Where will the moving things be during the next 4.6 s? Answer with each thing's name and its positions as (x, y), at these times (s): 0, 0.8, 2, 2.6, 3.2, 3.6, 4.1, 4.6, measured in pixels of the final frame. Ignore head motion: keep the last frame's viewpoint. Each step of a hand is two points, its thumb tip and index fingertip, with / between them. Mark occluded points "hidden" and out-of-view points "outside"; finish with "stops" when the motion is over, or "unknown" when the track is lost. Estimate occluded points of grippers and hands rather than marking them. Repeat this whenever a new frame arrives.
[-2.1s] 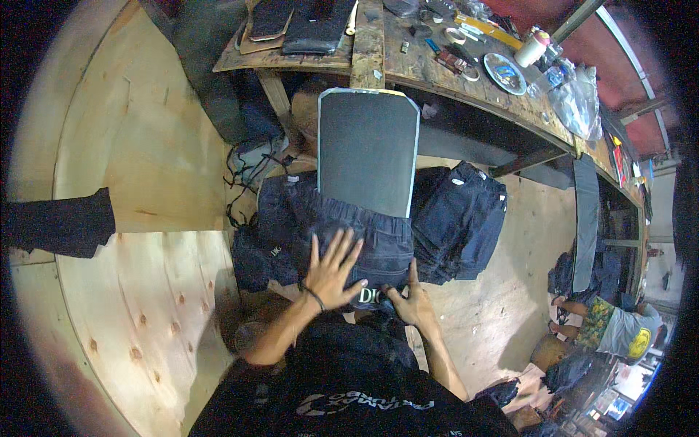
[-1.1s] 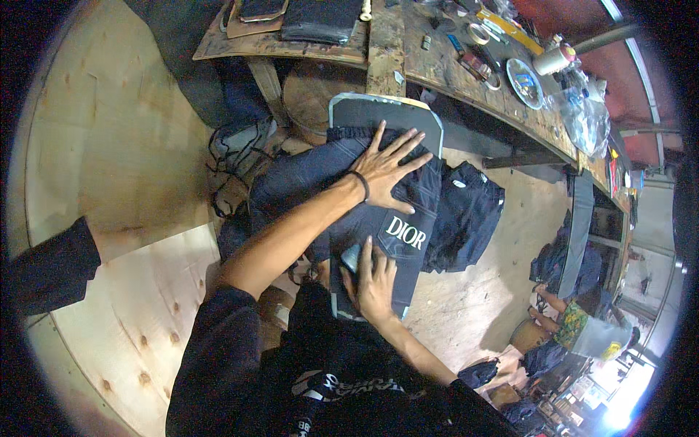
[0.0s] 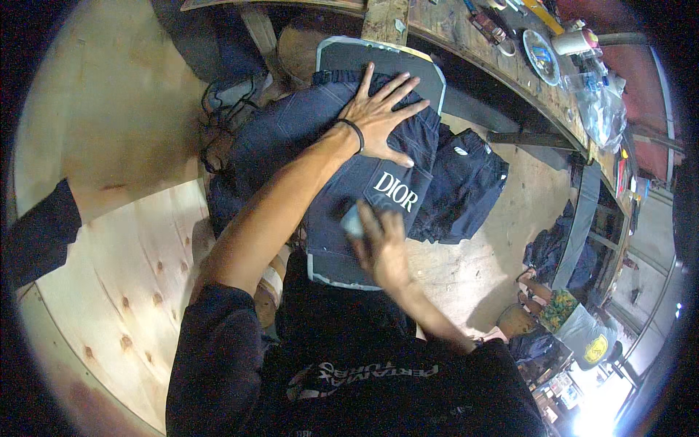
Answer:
dark denim shorts with DIOR print: (339, 164) (340, 158) (359, 156) (356, 151) (370, 153) (377, 159) stops
small blue sanding block: (355, 221) (415, 149) (411, 79) (412, 80) (361, 197) (349, 230) (366, 221) (350, 201)
left hand: (405, 165)/(427, 101) (361, 153)/(325, 115) (377, 151)/(351, 126) (359, 150)/(346, 112) (383, 145)/(377, 70) (390, 135)/(356, 52) unknown
right hand: (359, 249)/(366, 211) (403, 177)/(433, 146) (397, 89)/(432, 69) (392, 87)/(427, 68) (361, 209)/(368, 177) (348, 230)/(342, 196) (364, 231)/(371, 196) (348, 207)/(355, 178)

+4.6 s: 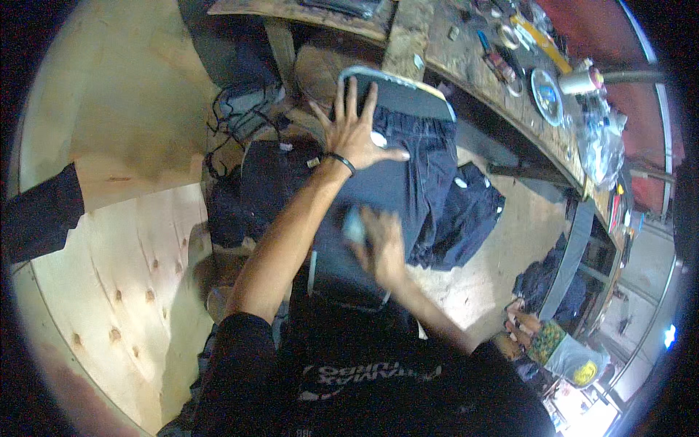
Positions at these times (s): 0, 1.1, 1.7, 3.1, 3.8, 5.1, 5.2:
dark denim shorts with DIOR print: (384, 186) (409, 322) (472, 216) stops
dark denim shorts with DIOR print: (273, 178) (273, 178) (273, 178) (346, 254) (357, 190) (373, 181) (371, 183)
small blue sanding block: (355, 226) (424, 353) (398, 304) (430, 214) hidden (352, 236) (350, 238)
left hand: (402, 158)/(369, 82) (385, 351)/(398, 324) (268, 242)/(256, 229) (385, 182)/(364, 165) (420, 167)/(428, 126) (406, 152)/(404, 91) (408, 156)/(409, 97)
right hand: (352, 231)/(362, 205) (435, 333)/(423, 339) (396, 290)/(410, 282) (424, 215)/(436, 200) (376, 236)/(422, 215) (365, 224)/(395, 202) (347, 236)/(373, 209)

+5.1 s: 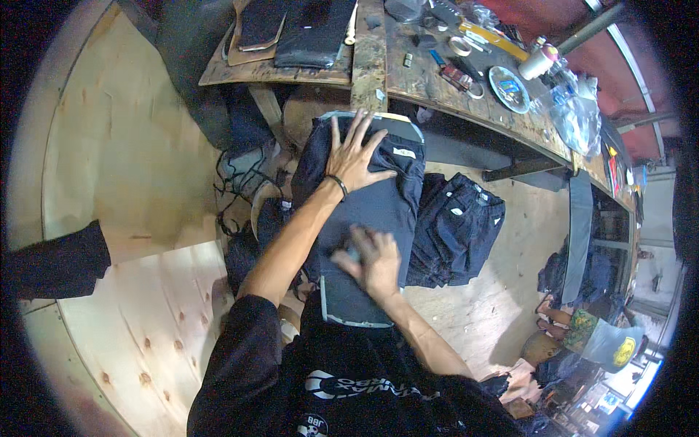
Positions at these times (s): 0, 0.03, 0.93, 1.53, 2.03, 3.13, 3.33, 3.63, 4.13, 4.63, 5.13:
dark denim shorts with DIOR print: (366, 205) (365, 208) (369, 196) (362, 205) (365, 205) (376, 190) (378, 186) (379, 188) (376, 183) (380, 184) (378, 189)
small blue sanding block: (353, 253) (352, 256) (363, 242) (362, 189) (397, 160) (433, 122) (394, 183) (393, 244) (386, 205) (360, 251) (340, 270)
left hand: (388, 174)/(374, 121) (390, 176)/(379, 125) (394, 171)/(384, 109) (395, 170)/(385, 110) (361, 171)/(327, 145) (392, 146)/(349, 93) (395, 139)/(352, 88) (398, 139)/(367, 87) (401, 137)/(376, 87) (405, 140)/(397, 93) (398, 149)/(396, 104)
right hand: (362, 241)/(384, 217) (349, 255)/(366, 227) (348, 269)/(352, 240) (349, 250)/(358, 229) (390, 170)/(412, 149) (412, 130)/(427, 125) (384, 178)/(399, 169) (380, 234)/(394, 219) (374, 235)/(385, 225) (353, 249)/(364, 239) (330, 274)/(342, 249)

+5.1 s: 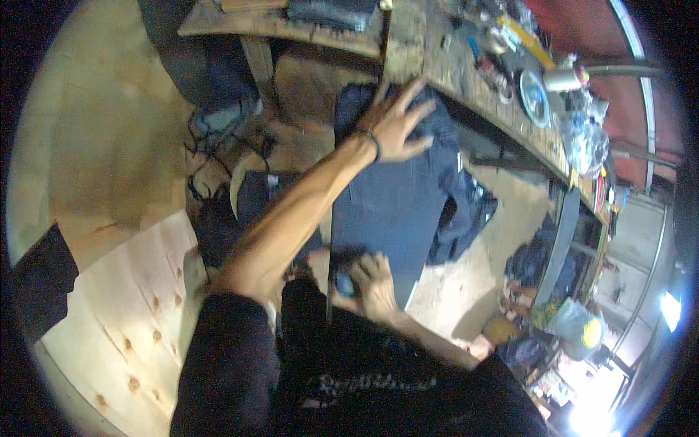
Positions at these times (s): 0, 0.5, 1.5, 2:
dark denim shorts with DIOR print: (393, 191) (394, 178) (348, 292) (357, 252)
small blue sanding block: (346, 281) (374, 195) (411, 339) hidden
left hand: (425, 151)/(435, 102) (400, 151)/(387, 75) (286, 298)/(276, 299) (392, 248)/(405, 186)
right hand: (335, 284)/(349, 258) (360, 201)/(371, 177) (361, 328)/(387, 293) (406, 256)/(432, 231)

